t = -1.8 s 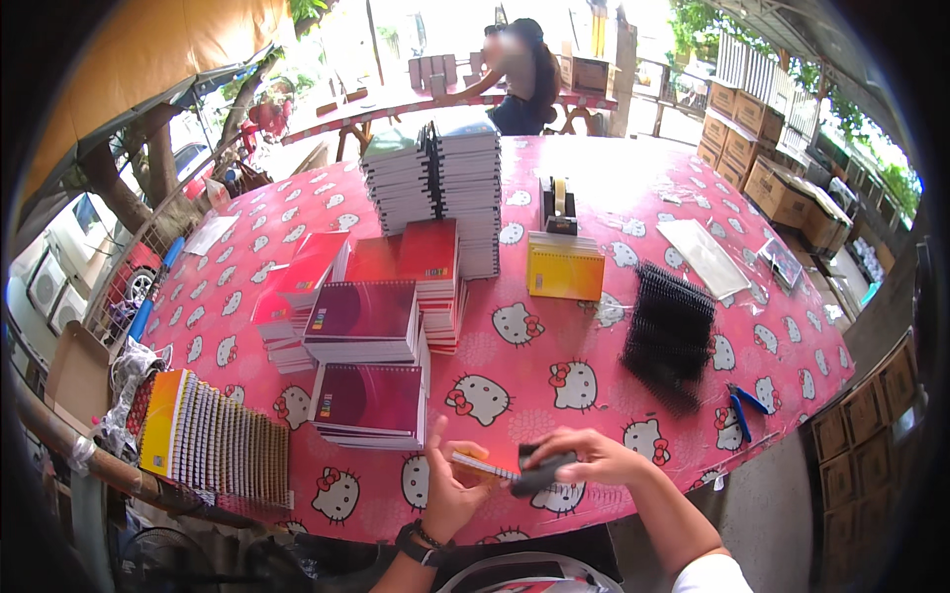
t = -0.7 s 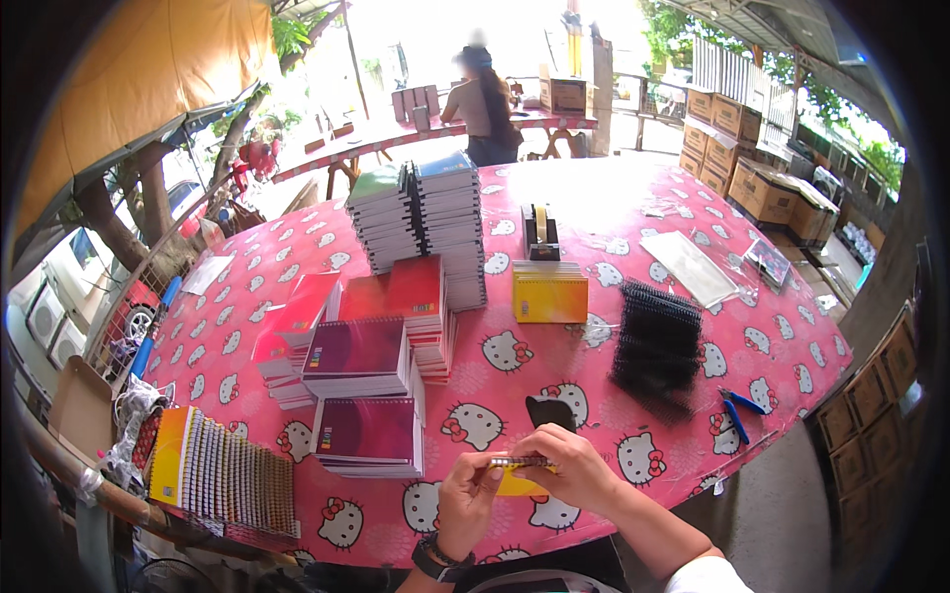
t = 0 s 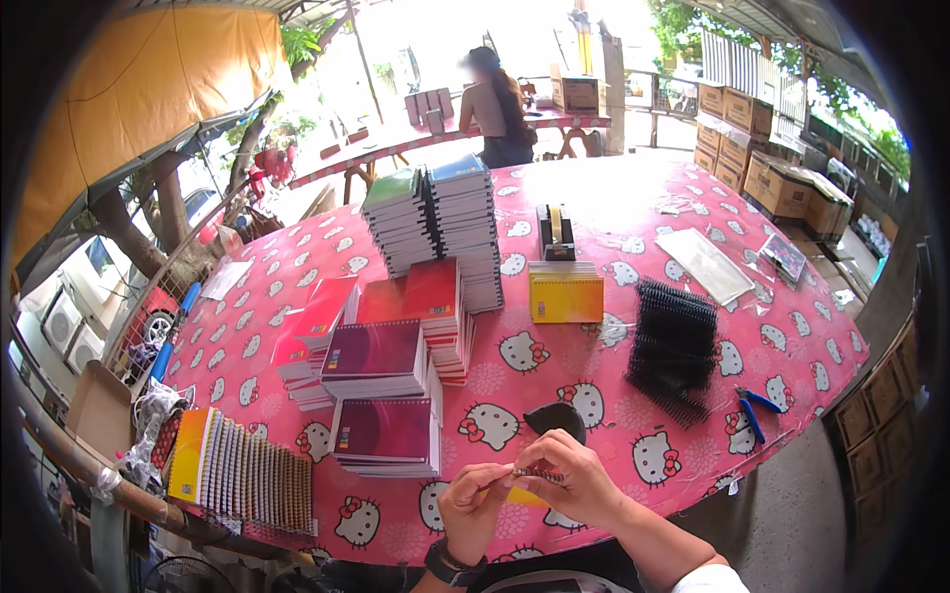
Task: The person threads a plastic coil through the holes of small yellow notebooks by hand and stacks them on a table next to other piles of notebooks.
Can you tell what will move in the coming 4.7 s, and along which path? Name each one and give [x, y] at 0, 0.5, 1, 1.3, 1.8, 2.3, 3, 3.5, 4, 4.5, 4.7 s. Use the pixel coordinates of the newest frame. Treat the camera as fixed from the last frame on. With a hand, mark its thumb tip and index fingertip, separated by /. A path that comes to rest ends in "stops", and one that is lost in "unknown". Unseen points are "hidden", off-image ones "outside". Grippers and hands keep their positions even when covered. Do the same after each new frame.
small yellow notebook: [527, 488] [526, 499] [521, 494] [463, 501] [136, 477] [190, 495] [133, 436] [192, 444] [186, 456] stops
black plastic coil: [530, 473] [506, 477] [478, 481] [460, 483] [130, 462] [129, 449] [128, 425] [202, 448] [195, 460] stops
left hand: [508, 479]/[507, 467] [510, 484]/[505, 476] [515, 483]/[503, 472] [439, 484]/[429, 466] [73, 421]/[74, 406] [164, 370]/[181, 371] [137, 473]/[128, 453] [160, 451]/[176, 442] [157, 489]/[175, 462] [185, 503]/[197, 475] [182, 514]/[201, 468]
right hand: [519, 481]/[520, 462] [510, 490]/[525, 470] [515, 485]/[517, 469] [528, 473]/[530, 430] [582, 435]/[576, 428] [313, 519]/[291, 508] [185, 435]/[194, 424] [217, 369]/[219, 375] [211, 382]/[222, 405] [232, 396]/[238, 389] [217, 443]/[227, 403]

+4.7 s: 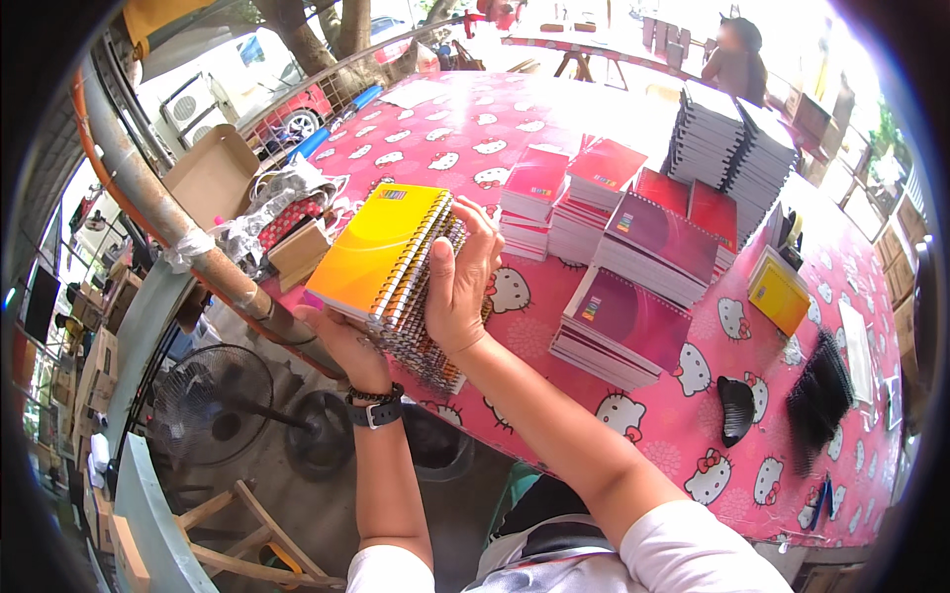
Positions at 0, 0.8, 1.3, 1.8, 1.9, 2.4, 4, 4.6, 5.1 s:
small yellow notebook: hidden [780, 298] [780, 298] [780, 298] [780, 298] [791, 298] [739, 439] [742, 444] [739, 434]
black plastic coil: hidden hidden hidden hidden hidden hidden [789, 435] [799, 427] [757, 463]
left hand: [292, 312]/[345, 265] [280, 267]/[323, 242] [315, 305]/[336, 286] [318, 306]/[350, 288] [315, 304]/[347, 286] [315, 571]/[393, 540] [694, 446]/[711, 441] [705, 463]/[717, 449] [706, 451]/[720, 442]
right hand: [431, 244]/[459, 203] [439, 173]/[431, 192] [470, 200]/[455, 233] [431, 361]/[428, 357] [422, 362]/[419, 352] [768, 305]/[768, 293] [776, 425]/[787, 420] [806, 419]/[812, 406] [740, 467]/[746, 452]

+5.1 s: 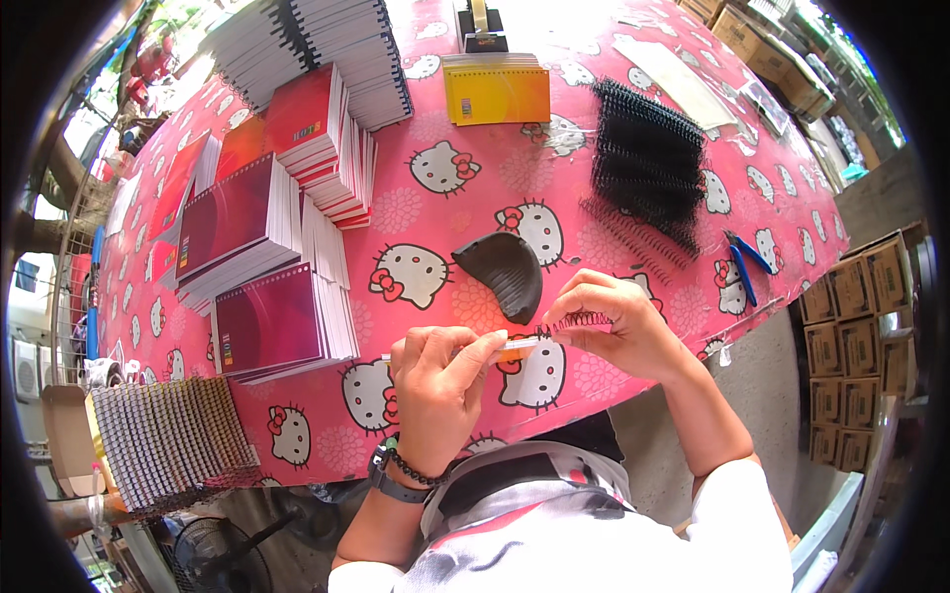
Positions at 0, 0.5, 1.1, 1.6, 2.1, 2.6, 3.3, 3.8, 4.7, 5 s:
black curved rubber pad: [503, 271] [503, 271] [496, 279] [493, 294] [543, 357] [552, 366] [554, 261] [554, 261] [543, 268] [543, 278]
small yellow notebook: [475, 348] [478, 354] [441, 382] [451, 393] [450, 387] [454, 379] [457, 368] [471, 367] [464, 378] [458, 383]
black plastic coil: [582, 320] [571, 340] [580, 375] [584, 379] [587, 383] [567, 384] [537, 360] [545, 352] [580, 366] [568, 377]
left hand: [492, 355]/[497, 338] [495, 359]/[498, 342] [537, 386]/[526, 355] [531, 396]/[522, 376] [492, 388]/[475, 381] [485, 387]/[472, 379] [483, 378]/[467, 371] [484, 374]/[464, 365] [516, 387]/[496, 372] [507, 400]/[488, 381]
right hand: [560, 339]/[551, 322] [559, 360]/[533, 315] [508, 326]/[468, 269] [501, 341]/[483, 278] [557, 399]/[522, 350] [580, 394]/[531, 361] [547, 373]/[545, 356] [545, 367]/[549, 350] [538, 306]/[538, 240] [542, 318]/[536, 260]

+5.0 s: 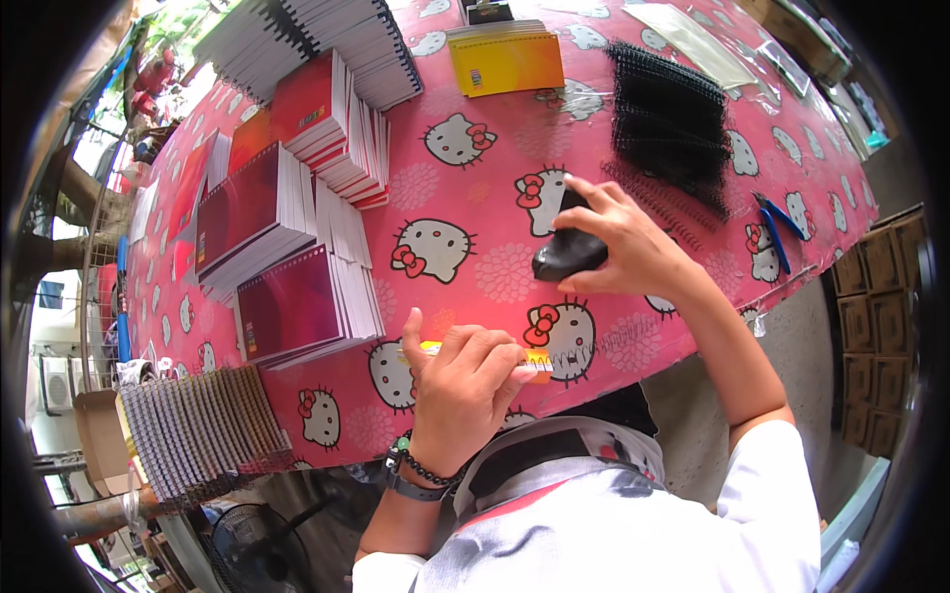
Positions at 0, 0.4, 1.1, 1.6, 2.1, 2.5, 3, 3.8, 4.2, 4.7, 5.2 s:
black curved rubber pad: [568, 246] [558, 338] [515, 340] [490, 371] [500, 318] [495, 284] [495, 284] [495, 284] [481, 306] [468, 276] [468, 276]
small yellow notebook: [478, 357] [485, 362] [452, 365] [457, 375] [473, 362] [486, 359] [465, 368] [142, 436] [135, 429] [131, 425] [130, 453]
black plastic coil: [597, 348] [577, 367] [498, 368] [504, 385] [486, 362] [503, 346] [458, 354] [151, 423] [139, 430] [137, 421] [131, 452]
left hand: [534, 374]/[514, 355] [493, 374]/[480, 361] [486, 370]/[361, 340] [496, 382]/[439, 365] [505, 361]/[452, 351] [466, 354]/[455, 344] [462, 360]/[445, 344] [148, 480]/[140, 476] [149, 442]/[123, 441] [153, 447]/[136, 436] [277, 410]/[256, 401]
right hand: [569, 287]/[560, 228] [567, 370]/[538, 326] [544, 367]/[503, 341] [529, 381]/[480, 367] [490, 363]/[472, 290] [482, 366]/[477, 333] [474, 358]/[462, 337] [530, 240]/[518, 225] [522, 329]/[483, 314] [493, 224]/[468, 196] [520, 39]/[522, 28]

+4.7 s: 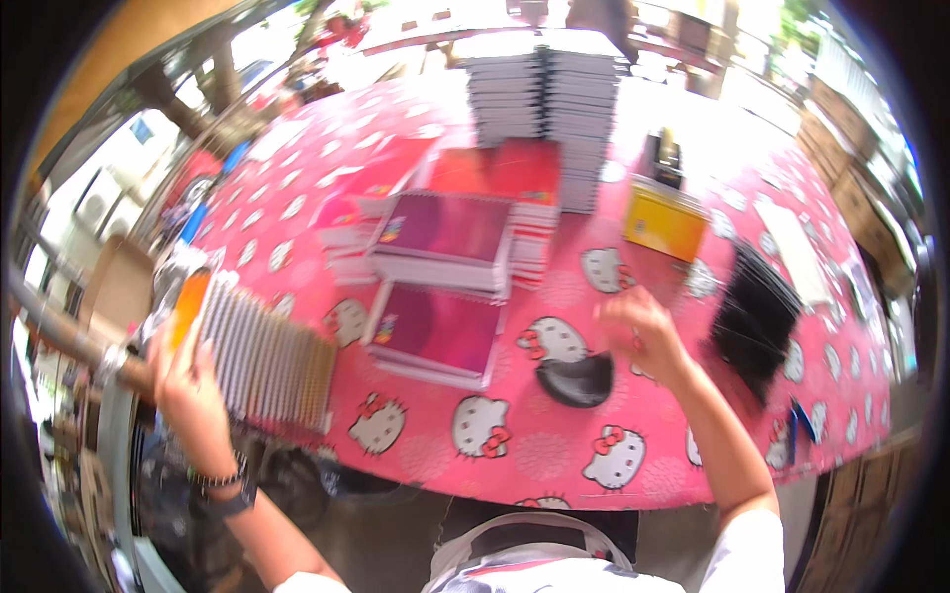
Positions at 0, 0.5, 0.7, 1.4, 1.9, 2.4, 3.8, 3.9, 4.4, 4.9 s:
small yellow notebook: [188, 308] [178, 331] stops
small yellow notebook: [663, 225] [666, 218] [616, 319] [547, 436] [550, 438] [570, 436] [576, 447] [574, 447] [567, 449] [551, 451]
black plastic coil: [203, 311] [192, 336] [192, 336] [192, 336] [192, 336] [192, 336] hidden hidden hidden hidden
black plastic coil: hidden hidden hidden hidden hidden hidden [652, 444] [647, 449] [638, 460] [647, 472]
bunch of unbound yellow notebooks: [665, 218] [665, 218] [665, 218] [659, 223] [642, 237] [653, 236] stops
left hand: [199, 344]/[188, 321] [421, 406]/[418, 390] [555, 443]/[527, 400] [515, 434]/[506, 422] [520, 435]/[510, 420] [534, 435]/[526, 419] [588, 451]/[603, 438] [589, 452]/[601, 441] [606, 459]/[616, 434] [612, 478]/[615, 452]
right hand: [606, 348]/[602, 319] [680, 209]/[686, 202] [643, 329]/[658, 312] [665, 223]/[673, 209] [664, 235]/[698, 230] [590, 432]/[594, 410] [637, 448]/[634, 436] [638, 450]/[635, 439] [636, 465]/[635, 424] [594, 373]/[603, 342]

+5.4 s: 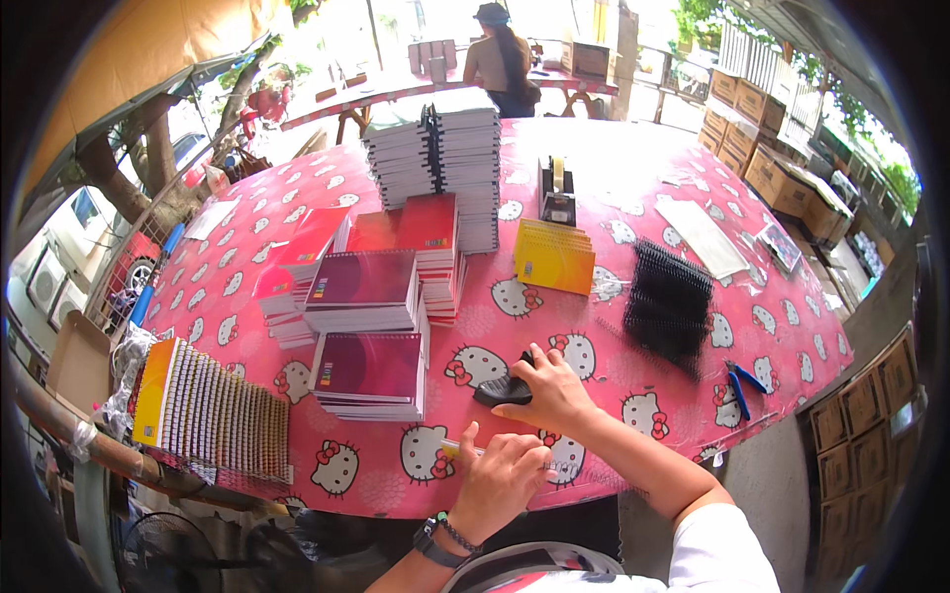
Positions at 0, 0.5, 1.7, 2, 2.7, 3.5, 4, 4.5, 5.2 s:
black curved rubber pad: [505, 387] [567, 444] [513, 444] [533, 393] [532, 391] [532, 391] [532, 391] [494, 386] [510, 379]
small yellow notebook: [490, 457] [507, 465] [486, 461] [503, 461] [492, 453] [441, 462] [135, 394] [160, 367] [160, 377]
black plastic coil: [582, 464] [587, 475] [519, 464] [516, 462] [509, 447] [456, 445] [148, 389] [177, 374] [175, 381]
left hand: [559, 474]/[547, 458] [521, 477]/[506, 462] [500, 472]/[467, 457] [505, 468]/[473, 452] [489, 460]/[479, 447] [399, 466]/[398, 449] [131, 319]/[141, 322] [184, 410]/[155, 342] [215, 490]/[139, 396]
right hand: [498, 411]/[518, 367] [602, 452]/[566, 442] [551, 449]/[518, 442] [540, 418]/[540, 386] [491, 464]/[491, 437] [457, 482]/[447, 420] [520, 432]/[511, 418] [525, 389]/[509, 369] [590, 255]/[604, 238]

